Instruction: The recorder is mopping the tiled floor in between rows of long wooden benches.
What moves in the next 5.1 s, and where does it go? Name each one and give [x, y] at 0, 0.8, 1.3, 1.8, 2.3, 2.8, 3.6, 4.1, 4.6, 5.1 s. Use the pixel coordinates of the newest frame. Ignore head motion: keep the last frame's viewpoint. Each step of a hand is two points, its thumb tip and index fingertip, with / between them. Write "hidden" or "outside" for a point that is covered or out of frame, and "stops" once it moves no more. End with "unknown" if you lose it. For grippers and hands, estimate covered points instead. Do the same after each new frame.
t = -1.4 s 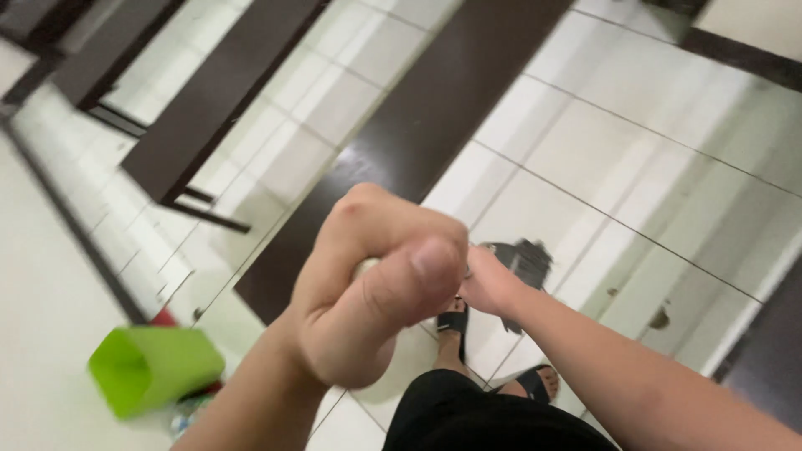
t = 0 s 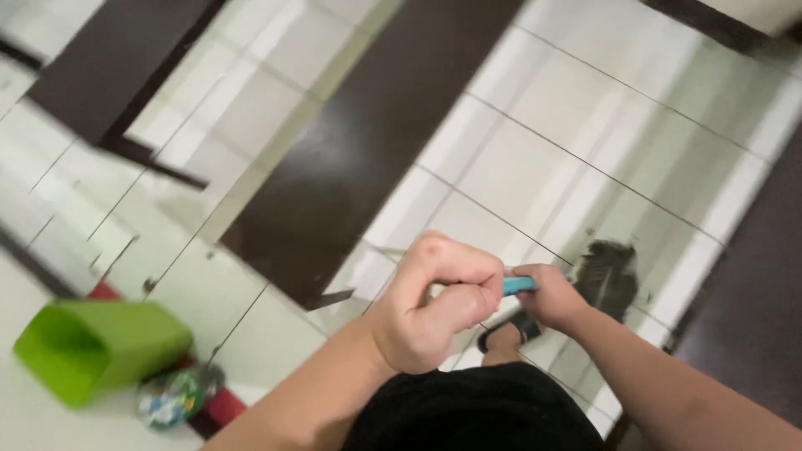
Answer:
string mop with teal handle: [526, 284] [557, 318] [545, 285] [517, 290] [438, 398] [468, 308] [510, 290] [470, 311] [458, 308] [479, 245]
left hand: [482, 300]/[468, 315] [690, 383]/[625, 387] [500, 275]/[484, 283] [433, 289]/[428, 313] outside [460, 346]/[435, 355] [444, 287]/[422, 313] [460, 306]/[434, 351] [511, 350]/[465, 358] [414, 251]/[406, 263]
right hand: [522, 296]/[502, 283] [496, 309]/[496, 309] [517, 288]/[518, 294] [491, 289]/[504, 301] [426, 354]/[420, 334] [439, 300]/[428, 301] [490, 286]/[503, 306] [444, 321]/[439, 317] [408, 319]/[404, 312] [468, 259]/[475, 262]

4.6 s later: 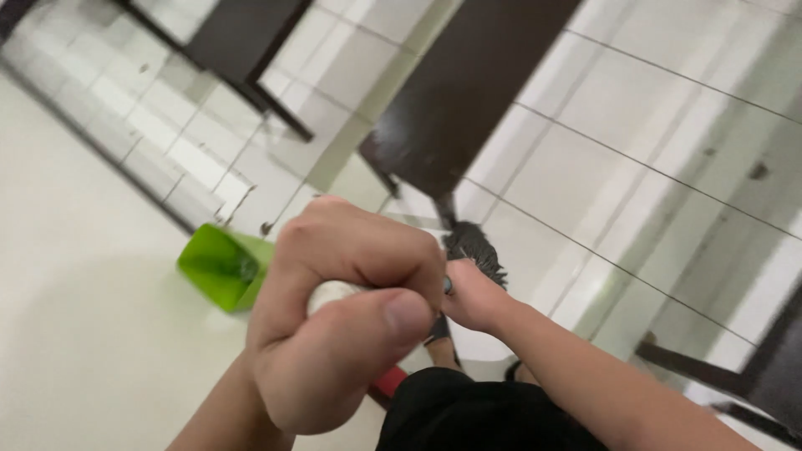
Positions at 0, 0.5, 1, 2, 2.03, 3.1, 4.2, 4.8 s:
string mop with teal handle: [449, 283] [484, 218] [503, 219] [416, 263] [435, 260] [405, 295] outside [240, 327]
left hand: [397, 328]/[384, 335] [377, 231]/[376, 243] [403, 217]/[411, 237] [293, 243]/[307, 274] [322, 245]/[333, 272] [295, 304]/[302, 308] outside [83, 437]/[116, 440]
right hand: [421, 295]/[419, 288] [489, 231]/[497, 234] [516, 235]/[517, 235] [433, 281]/[438, 279] [450, 280]/[453, 277] [420, 310]/[418, 301] outside [305, 303]/[302, 303]

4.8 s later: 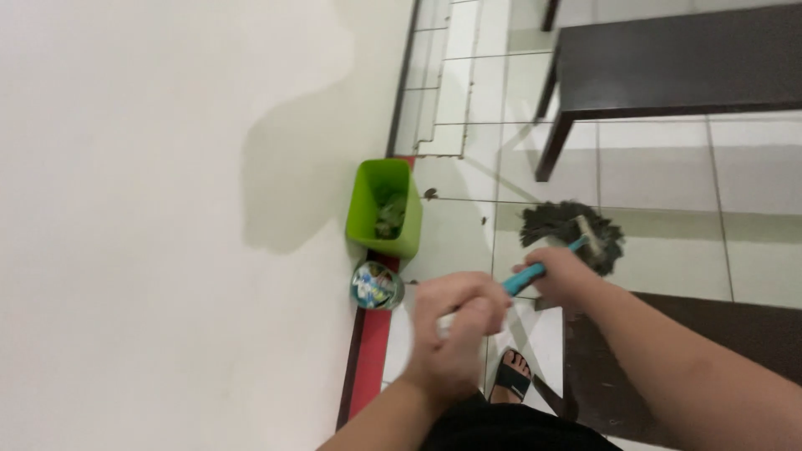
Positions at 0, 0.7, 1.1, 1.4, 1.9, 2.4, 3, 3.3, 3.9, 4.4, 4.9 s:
string mop with teal handle: [533, 273] [601, 212] [480, 208] [441, 209] [610, 206] [727, 223] [774, 217] [694, 228] [751, 230] outside outside
left hand: [481, 301]/[492, 324] [597, 211]/[590, 222] [397, 184]/[370, 211] [396, 125]/[412, 193] [694, 134]/[662, 172] [731, 252]/[709, 254] [774, 226]/[738, 249] outside/[762, 221] outside outside outside
right hand: [535, 278]/[531, 275] [572, 245]/[574, 226] [420, 257]/[410, 246] [419, 263]/[413, 252] [568, 242]/[566, 241] [680, 238]/[694, 227] [691, 251]/[697, 225] [621, 261]/[631, 256] [631, 270]/[628, 260] [730, 222]/[746, 248] [740, 233]/[725, 237]

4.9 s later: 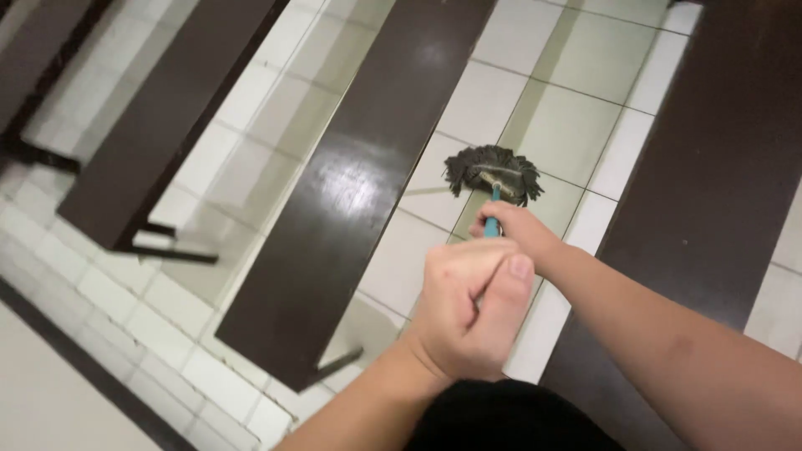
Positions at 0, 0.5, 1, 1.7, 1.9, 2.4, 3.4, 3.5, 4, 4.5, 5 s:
string mop with teal handle: [493, 223] [456, 279] [373, 427] [495, 243] [552, 173] [607, 82] [581, 179] [584, 165] [763, 39] [533, 249] [490, 282]
left hand: [518, 260]/[503, 298] [426, 390]/[439, 430] outside [510, 364]/[500, 359] [563, 230]/[584, 228] [622, 182]/[613, 177] [528, 201]/[505, 213] [533, 194]/[511, 196] [728, 82]/[681, 88] [518, 339]/[518, 359] [461, 377]/[455, 358]
right hand: [482, 223]/[480, 232] [450, 274]/[456, 269] [423, 423]/[420, 414] [480, 242]/[492, 235] [542, 196]/[533, 182] [604, 168]/[575, 134] [704, 122]/[681, 130] outside/[795, 56] [786, 67]/[767, 35] [522, 276]/[523, 265] [487, 294]/[492, 290]

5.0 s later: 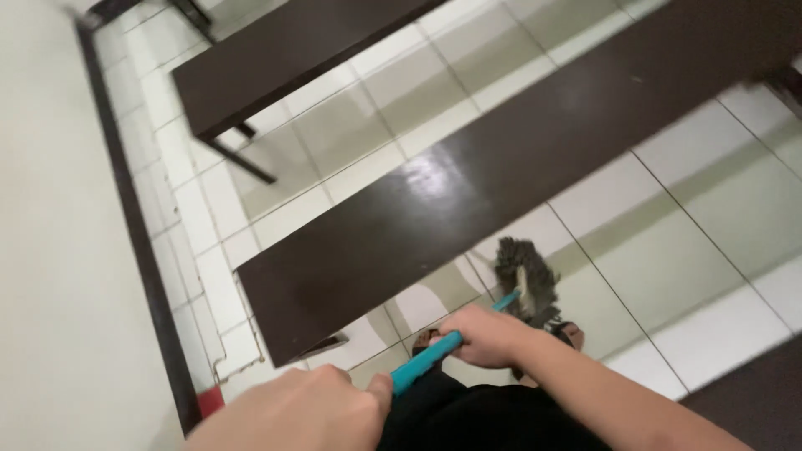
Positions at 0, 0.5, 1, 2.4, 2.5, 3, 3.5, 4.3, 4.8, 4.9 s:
string mop with teal handle: [445, 345] [660, 279] [788, 236] [646, 294] [686, 292] outside outside [720, 328] outside outside
left hand: [358, 415]/[368, 394] [641, 361]/[632, 351] [722, 293]/[715, 285] [661, 353]/[636, 346] [712, 362]/[686, 355] outside outside [777, 372]/[725, 386] outside outside
right hand: [441, 352]/[448, 351] [625, 296]/[625, 271] [713, 296]/[722, 237] [594, 296]/[607, 304] [634, 296]/[638, 295] outside outside [664, 347]/[669, 341] [761, 314]/[762, 302] [779, 309]/[790, 299]

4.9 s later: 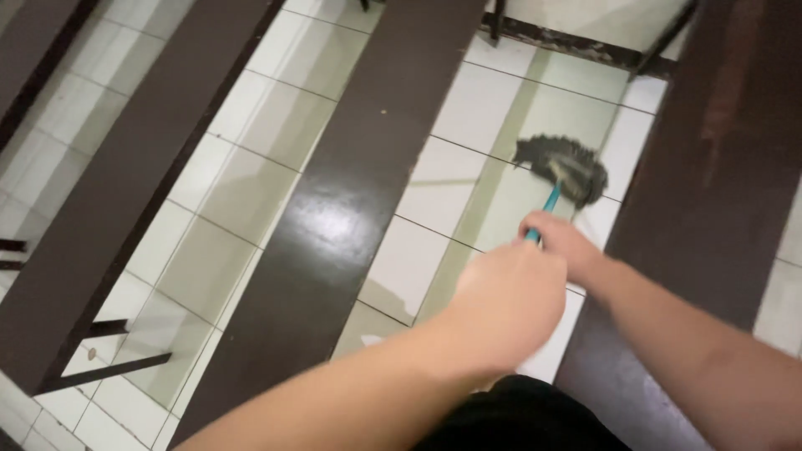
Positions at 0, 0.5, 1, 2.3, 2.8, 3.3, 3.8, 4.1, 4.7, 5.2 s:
string mop with teal handle: [536, 231] [554, 209] [350, 393] [539, 207] [494, 213] outside outside [353, 433] [567, 235] [487, 293]
left hand: [537, 293]/[534, 294] [531, 294]/[524, 283] outside [555, 269]/[552, 268] [461, 291]/[462, 281] outside outside outside [546, 313]/[548, 313] [451, 399]/[455, 393]
right hand: [520, 252]/[524, 238] [536, 245]/[528, 224] [385, 381]/[387, 374] [528, 238]/[521, 221] [490, 240]/[478, 220] outside outside [370, 408]/[383, 406] [548, 273]/[543, 241] [480, 293]/[489, 288]

